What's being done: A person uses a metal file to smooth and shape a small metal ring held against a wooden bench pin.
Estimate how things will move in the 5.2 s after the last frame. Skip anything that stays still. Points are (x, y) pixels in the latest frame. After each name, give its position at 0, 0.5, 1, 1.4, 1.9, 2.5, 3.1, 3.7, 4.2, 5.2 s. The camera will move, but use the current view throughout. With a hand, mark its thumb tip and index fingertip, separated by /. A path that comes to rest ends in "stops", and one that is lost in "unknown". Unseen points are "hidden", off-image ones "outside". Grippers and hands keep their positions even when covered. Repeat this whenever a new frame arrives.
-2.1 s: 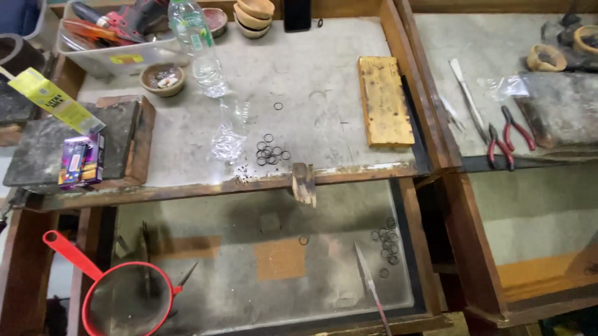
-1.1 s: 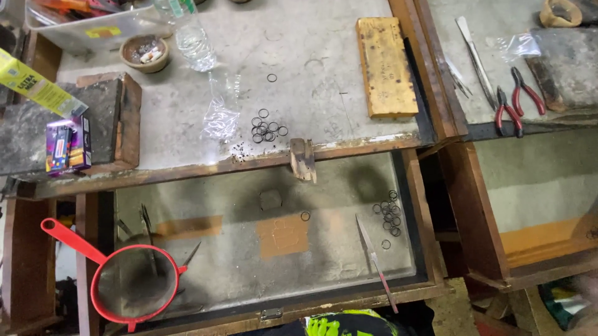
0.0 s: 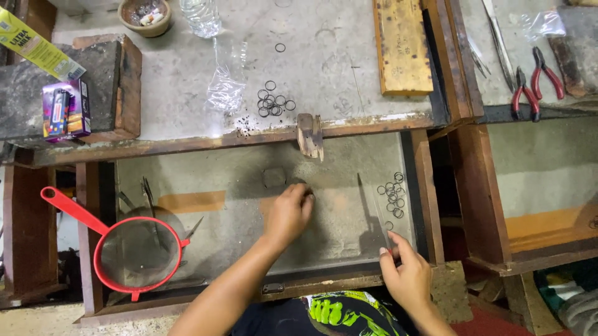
metal file with reddish handle: (384, 235) (388, 232) (383, 237) (389, 227) (355, 192) (350, 192) (354, 190) (349, 188) (351, 189) (359, 192)
small dark metal ring: (308, 191) (321, 167) stops
left hand: (308, 198)/(308, 197) (324, 169)/(324, 168) (326, 167)/(328, 169) (325, 163)/(329, 169) (322, 165)/(326, 173) (323, 167)/(324, 180) (321, 168)/(324, 177) (320, 167)/(323, 175) stops
right hand: (385, 253)/(388, 235) (387, 250)/(392, 236) (384, 251)/(387, 240) (389, 248)/(394, 235) (361, 203)/(357, 191) (356, 200)/(351, 188) (363, 198)/(358, 187) (357, 200)/(353, 188) (359, 198)/(353, 187) (367, 204)/(363, 190)

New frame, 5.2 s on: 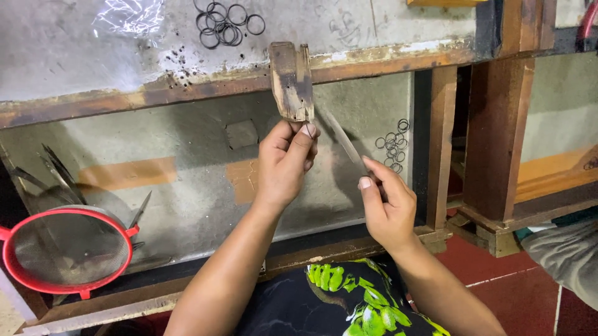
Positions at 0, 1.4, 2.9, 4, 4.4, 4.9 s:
metal file with reddish handle: (359, 162) (352, 166) (350, 167) (379, 196) (362, 131) (352, 135)
right hand: (369, 178)/(365, 160) (362, 181)/(355, 164) (358, 184)/(356, 168) (376, 211)/(382, 196) (346, 139)/(349, 147) (339, 148)/(337, 163)

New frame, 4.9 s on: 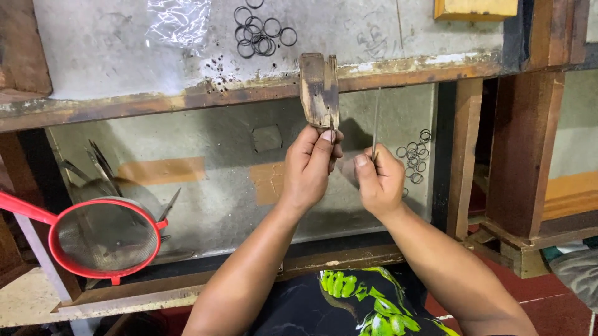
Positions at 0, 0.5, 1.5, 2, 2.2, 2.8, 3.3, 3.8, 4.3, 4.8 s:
metal file with reddish handle: (375, 142) (376, 143) (371, 140) (371, 135) (392, 142) (386, 136) (381, 131) (378, 131) stops
right hand: (362, 153)/(359, 169) (362, 154)/(358, 171) (363, 150)/(352, 162) (374, 165)/(352, 157) (389, 159)/(365, 178) (378, 156)/(361, 171) (379, 155)/(359, 174) (379, 153)/(358, 172) (379, 154)/(358, 171) (374, 155)/(355, 173)

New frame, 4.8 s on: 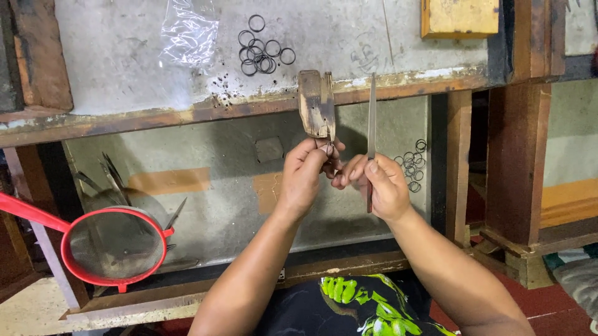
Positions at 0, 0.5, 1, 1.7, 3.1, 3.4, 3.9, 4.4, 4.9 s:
metal file with reddish handle: (371, 143) (368, 144) (372, 146) (370, 147) (367, 151) (375, 147) (370, 154) (368, 157) (363, 173)
right hand: (369, 163)/(352, 180) (368, 164)/(351, 180) (368, 164)/(359, 187) (367, 167)/(360, 190) (365, 166)/(353, 186) (367, 163)/(350, 159) (362, 164)/(346, 163) (371, 164)/(354, 148) (372, 187)/(371, 168)

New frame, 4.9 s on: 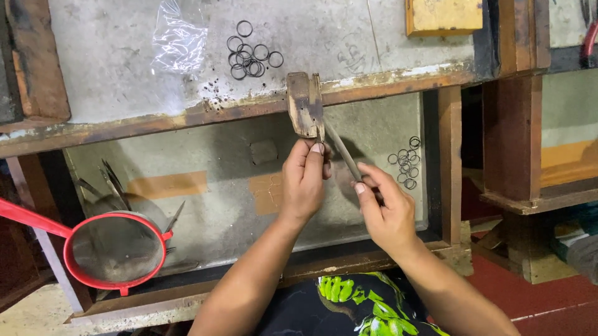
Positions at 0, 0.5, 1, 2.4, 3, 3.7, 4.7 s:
metal file with reddish handle: (354, 171) (352, 169) (369, 157) (342, 157) (342, 161) (355, 168) (354, 176)
right hand: (363, 184)/(362, 166) (369, 187)/(360, 170) (368, 166)/(356, 173) (353, 175)/(350, 154) (349, 178)/(344, 159) (362, 186)/(360, 168) (363, 190)/(356, 177)

